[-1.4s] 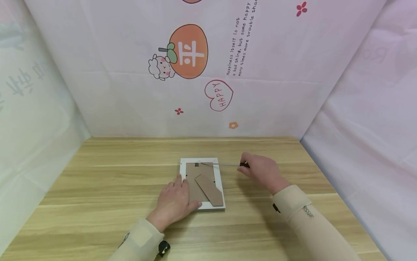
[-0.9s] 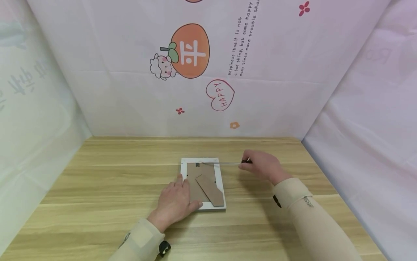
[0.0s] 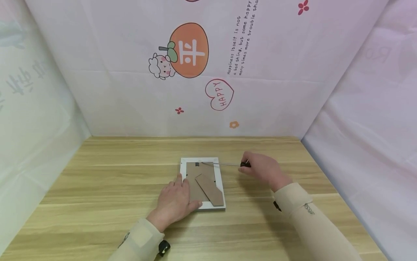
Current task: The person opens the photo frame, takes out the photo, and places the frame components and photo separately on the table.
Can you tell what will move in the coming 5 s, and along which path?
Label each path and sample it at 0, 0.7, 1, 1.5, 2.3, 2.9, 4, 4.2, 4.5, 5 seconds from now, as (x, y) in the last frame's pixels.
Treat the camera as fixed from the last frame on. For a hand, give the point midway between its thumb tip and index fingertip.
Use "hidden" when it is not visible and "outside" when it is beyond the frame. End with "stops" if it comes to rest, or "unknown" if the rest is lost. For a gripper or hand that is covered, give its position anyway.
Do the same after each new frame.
black-handled screwdriver: (236, 165) (235, 162) (235, 161) (236, 158) (235, 161) (236, 159) (236, 159) (237, 160) (237, 160) (234, 155)
right hand: (246, 168) (244, 166) (244, 164) (244, 160) (245, 164) (244, 161) (245, 161) (246, 162) (246, 162) (243, 158)

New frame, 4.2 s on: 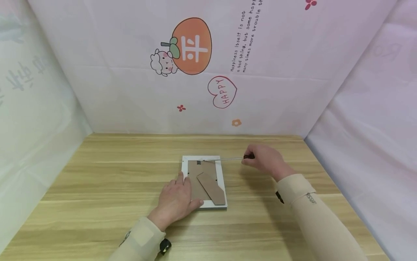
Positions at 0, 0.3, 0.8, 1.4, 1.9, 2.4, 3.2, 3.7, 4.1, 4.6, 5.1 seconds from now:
black-handled screwdriver: (239, 159) (239, 159) (237, 154) (234, 150) (234, 148) (235, 150) (238, 156) (240, 156) (236, 160) (230, 164) (228, 167)
right hand: (249, 161) (248, 162) (246, 157) (244, 151) (244, 148) (244, 152) (250, 161) (252, 163) (246, 167) (240, 171) (238, 174)

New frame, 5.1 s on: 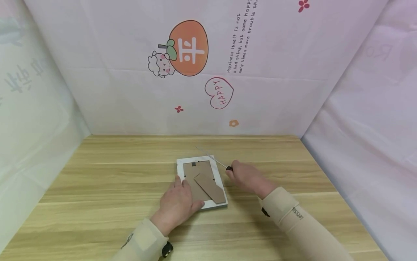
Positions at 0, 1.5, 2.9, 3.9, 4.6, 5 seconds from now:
left hand: (197, 193) (187, 184) (185, 193) (183, 195) (187, 188) (187, 194)

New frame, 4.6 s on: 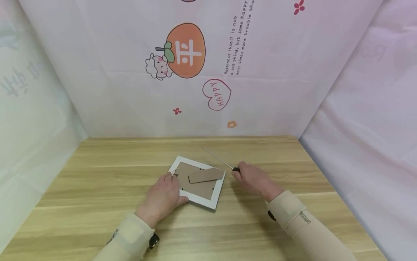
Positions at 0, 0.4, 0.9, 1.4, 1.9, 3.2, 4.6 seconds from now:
left hand: (185, 189) (185, 195) (192, 190) (194, 191) stops

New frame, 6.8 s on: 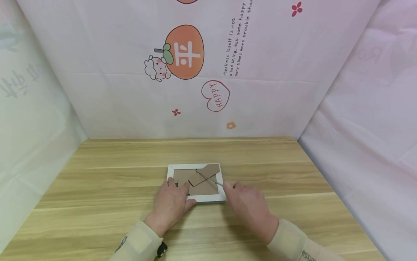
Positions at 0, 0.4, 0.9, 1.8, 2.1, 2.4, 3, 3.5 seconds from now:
black-handled screwdriver: (223, 186) (225, 178) (227, 171) (224, 181) (224, 177) (226, 171) (227, 171) (226, 176)
left hand: (195, 192) (195, 193) (195, 193) (196, 192) (195, 192) (195, 192) (195, 192) (186, 188)
right hand: (239, 191) (237, 182) (237, 176) (239, 185) (236, 179) (237, 175) (237, 175) (239, 179)

